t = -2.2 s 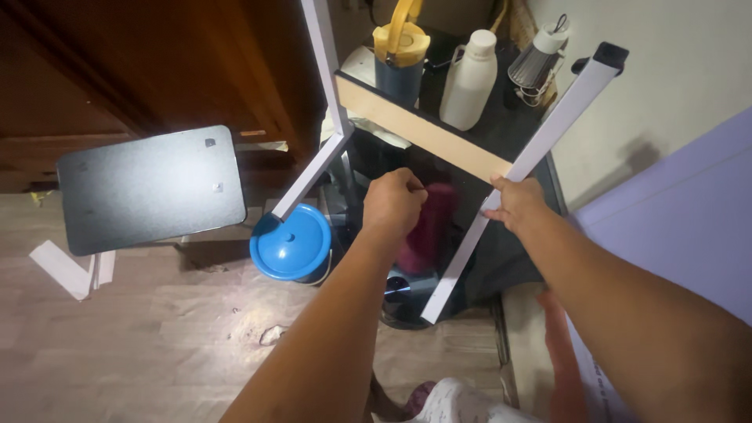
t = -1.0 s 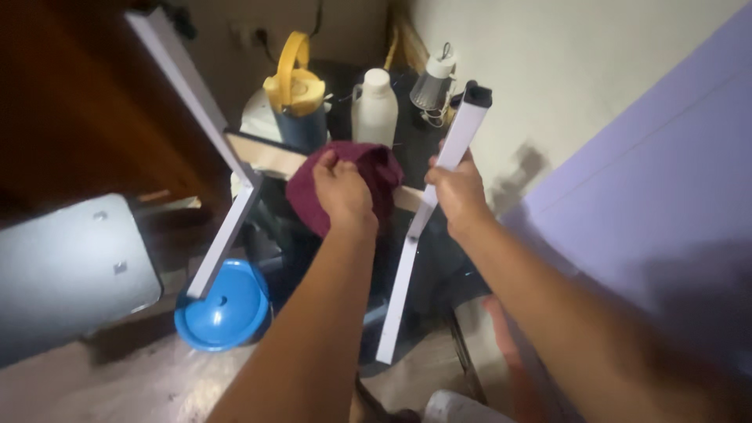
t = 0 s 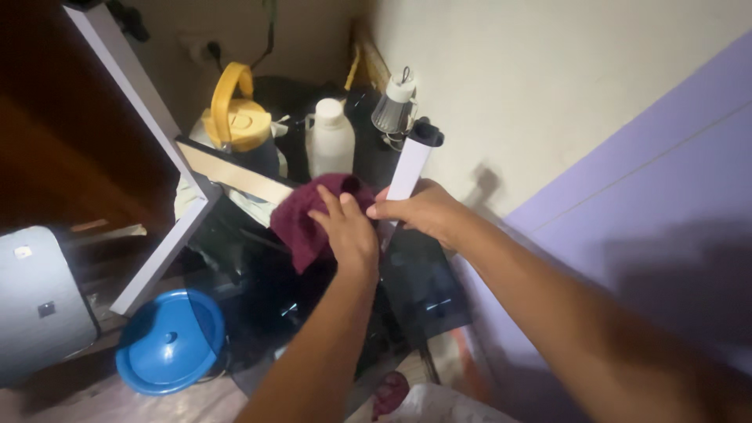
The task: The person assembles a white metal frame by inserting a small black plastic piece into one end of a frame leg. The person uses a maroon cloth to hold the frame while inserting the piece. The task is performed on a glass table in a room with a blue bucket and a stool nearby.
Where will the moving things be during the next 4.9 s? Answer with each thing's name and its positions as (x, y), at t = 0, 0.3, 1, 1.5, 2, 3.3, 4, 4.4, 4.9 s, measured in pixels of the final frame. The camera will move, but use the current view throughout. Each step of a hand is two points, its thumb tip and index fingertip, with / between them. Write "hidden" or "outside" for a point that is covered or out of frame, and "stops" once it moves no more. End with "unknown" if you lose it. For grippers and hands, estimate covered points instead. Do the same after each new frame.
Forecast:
white metal frame with wooden crossbar: (276, 192) (249, 177) (268, 174) (289, 191) (282, 204) (280, 210) stops
maroon cloth: (317, 216) (280, 200) (295, 196) (335, 218) (331, 200) (329, 211) (329, 213) (331, 215) (324, 215)
left hand: (341, 199)/(318, 189) (308, 180)/(275, 163) (325, 179)/(288, 163) (358, 208)/(335, 189) (374, 193)/(357, 174) (384, 189)/(354, 176) (383, 189)/(352, 180) (386, 191)/(351, 181) (379, 189)/(345, 181)
right hand: (374, 211)/(380, 202) (374, 222)/(373, 208) (375, 192)/(371, 164) (460, 127)/(398, 138) (460, 134)/(414, 137) (451, 135)/(434, 136) (452, 131)/(427, 131) (449, 108)/(427, 131) (448, 121)/(429, 128)

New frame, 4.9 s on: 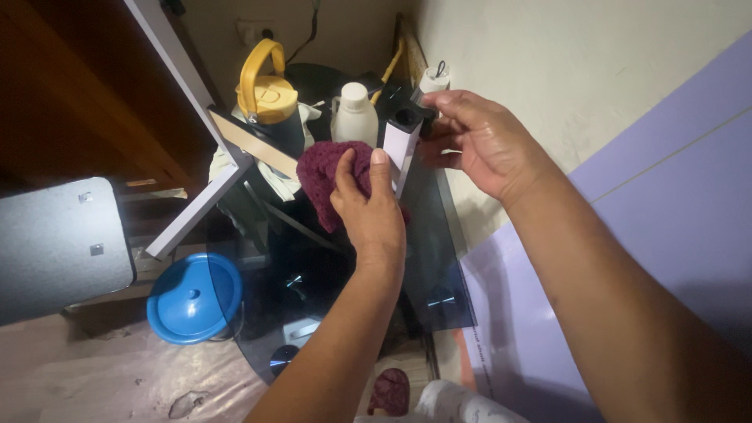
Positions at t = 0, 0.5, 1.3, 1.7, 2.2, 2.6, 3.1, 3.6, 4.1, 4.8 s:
maroon cloth: (330, 176) (331, 177) (328, 175) (332, 175) (327, 177) (326, 175) (346, 132) (370, 151) (364, 140) (366, 153)
left hand: (377, 154)/(351, 152) (378, 153)/(352, 152) (376, 152)/(349, 150) (379, 150)/(349, 149) (374, 150)/(345, 151) (373, 150)/(344, 150) (351, 134)/(316, 115) (358, 146)/(363, 139) (384, 131)/(352, 129) (403, 188)/(354, 146)
right hand: (441, 99)/(425, 106) (441, 119)/(413, 98) (433, 110)/(419, 93) (429, 109)/(418, 92) (432, 112)/(416, 89) (428, 104)/(414, 83) (460, 24)/(443, 9) (441, 33)/(435, 12) (422, 95)/(404, 98) (443, 125)/(409, 116)

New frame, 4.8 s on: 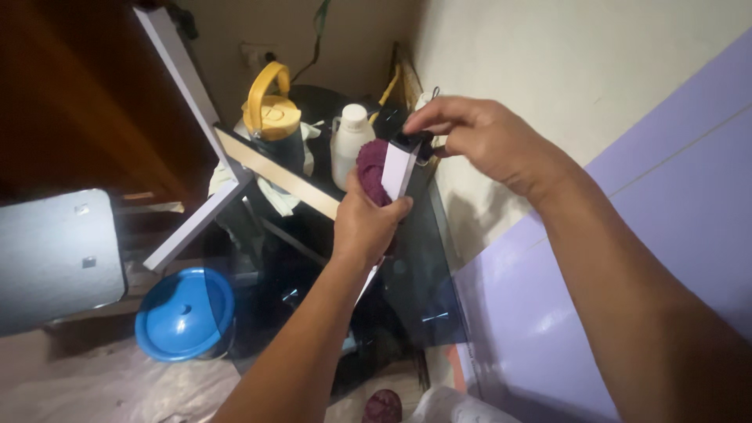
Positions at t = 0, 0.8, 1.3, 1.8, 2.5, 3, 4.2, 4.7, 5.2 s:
maroon cloth: (372, 170) (376, 180) (373, 179) (362, 167) (364, 188) (366, 191) (368, 196) stops
small black plastic knob: (425, 145) (420, 148) (421, 148) (419, 139) (409, 146) stops
left hand: (409, 203)/(360, 164) (403, 212)/(365, 173) (402, 211)/(362, 171) (395, 175)/(352, 155) (368, 147)/(362, 147) (374, 146)/(370, 147) stops
right hand: (446, 141)/(414, 134) (445, 157)/(402, 157) (444, 141)/(405, 147) (418, 136)/(392, 121) (408, 135)/(391, 126) (412, 137)/(391, 125) (404, 114)/(392, 135) (399, 119)/(390, 134) (403, 116)/(392, 125)

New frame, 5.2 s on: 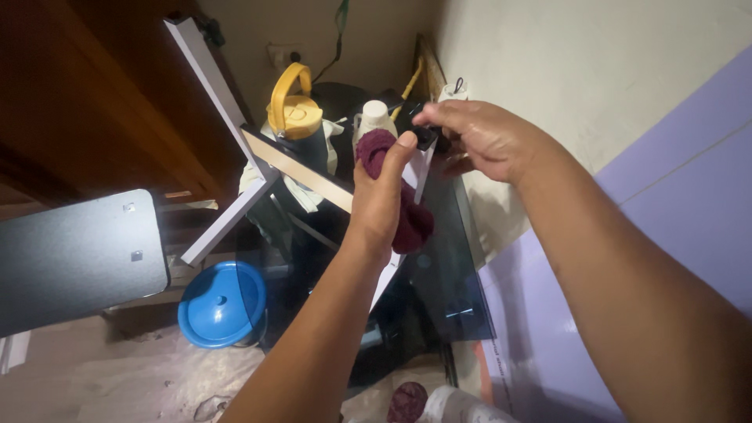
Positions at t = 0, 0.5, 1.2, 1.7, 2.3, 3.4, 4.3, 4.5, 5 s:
left hand: (405, 139)/(402, 145) (403, 141)/(396, 145) (401, 139)/(388, 147) (397, 139)/(386, 145) (398, 140)/(397, 145) (399, 139)/(393, 146) stops
right hand: (433, 112)/(422, 121) (437, 128)/(421, 113) (434, 124)/(417, 110) (440, 121)/(420, 103) (434, 121)/(420, 105) (437, 121)/(431, 132) (437, 110)/(434, 126) (449, 125)/(432, 130) (423, 108)/(427, 127)

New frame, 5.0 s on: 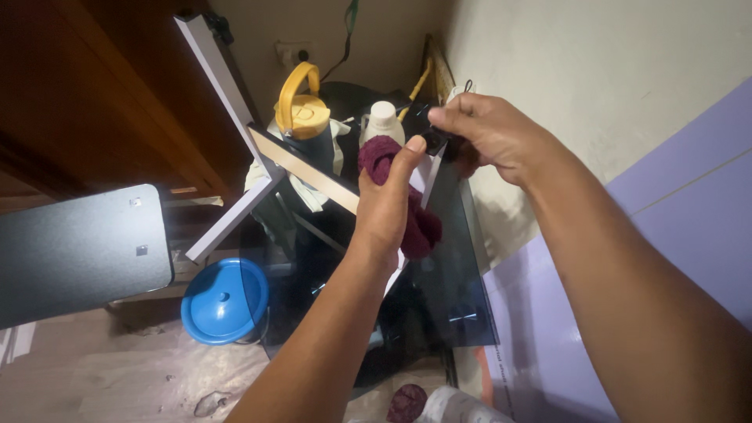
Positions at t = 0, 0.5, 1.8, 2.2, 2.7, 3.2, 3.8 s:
small black plastic knob: (451, 143) (447, 145) (450, 147) (440, 143) (448, 152) (454, 156) (465, 160)
left hand: (414, 145)/(403, 152) (408, 144)/(409, 148) (385, 177)/(404, 169) (378, 189)/(390, 177) (387, 165)/(404, 165) (408, 169)/(409, 170) (448, 214)/(408, 179)
right hand: (436, 111)/(439, 130) (449, 132)/(439, 132) (433, 116)/(430, 143) (444, 129)/(423, 126) (445, 130)/(426, 129) (443, 126)/(430, 134) (442, 129)/(437, 145)

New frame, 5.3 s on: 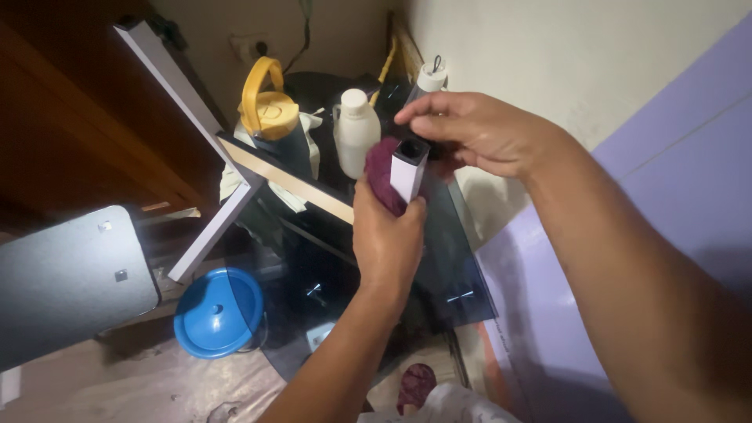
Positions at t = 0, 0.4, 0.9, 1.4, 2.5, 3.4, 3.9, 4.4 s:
left hand: (420, 196)/(376, 163) (423, 196)/(382, 175) (420, 193)/(374, 169) (420, 198)/(382, 186) (415, 195)/(378, 176) (423, 201)/(383, 182) (432, 194)/(393, 176) (427, 196)/(385, 175)
right hand: (411, 121)/(396, 125) (427, 131)/(405, 129) (420, 133)/(402, 131) (427, 142)/(398, 125) (420, 134)/(397, 130) (421, 140)/(402, 126) (413, 131)/(406, 132) (412, 129)/(417, 141)

